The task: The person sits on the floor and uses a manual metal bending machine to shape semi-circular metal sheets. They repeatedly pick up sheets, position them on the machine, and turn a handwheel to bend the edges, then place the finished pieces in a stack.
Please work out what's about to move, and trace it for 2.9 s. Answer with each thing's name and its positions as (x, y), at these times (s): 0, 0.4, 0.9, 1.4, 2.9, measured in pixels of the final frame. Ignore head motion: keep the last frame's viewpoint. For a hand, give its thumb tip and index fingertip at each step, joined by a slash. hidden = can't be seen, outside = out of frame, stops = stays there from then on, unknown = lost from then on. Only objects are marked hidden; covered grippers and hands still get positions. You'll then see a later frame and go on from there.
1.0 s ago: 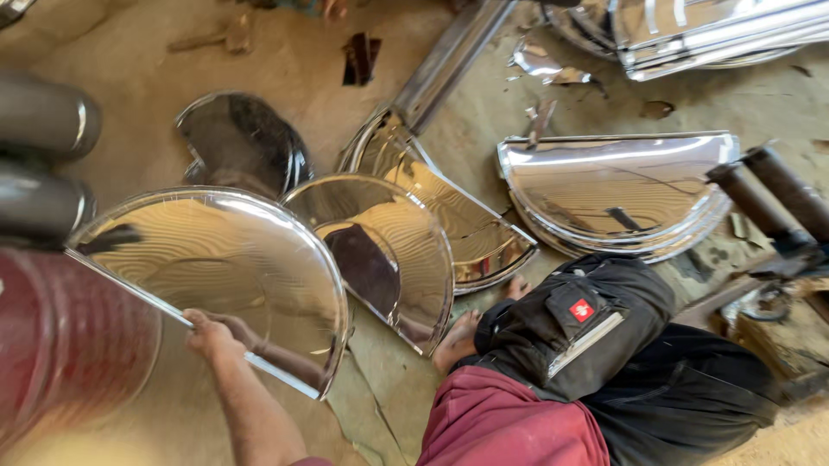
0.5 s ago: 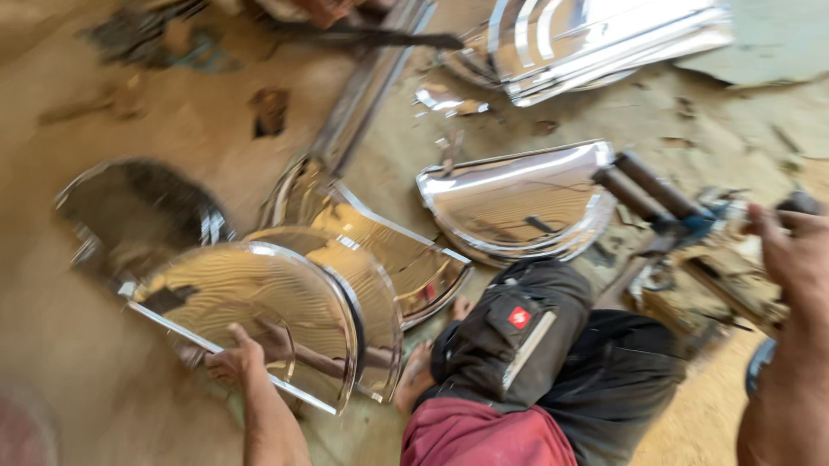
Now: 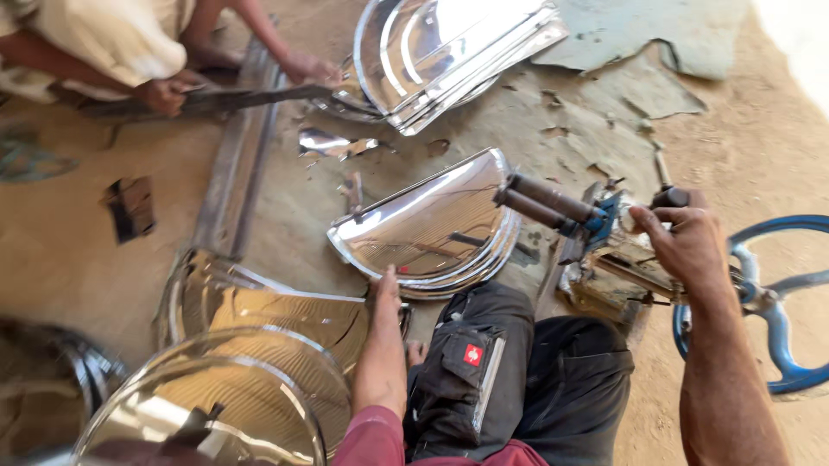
semi-circular shiny metal sheet: (425, 223) (425, 220) (418, 205) (363, 224) (425, 214)
left hand: (389, 255)/(383, 262) (390, 266)/(389, 270) (399, 235)/(396, 231) (341, 305)/(328, 286) (330, 206)/(317, 191)
right hand: (630, 214)/(638, 221) (634, 216)/(641, 224) (628, 212)/(633, 223) (556, 237)/(567, 237) (629, 159)/(621, 189)

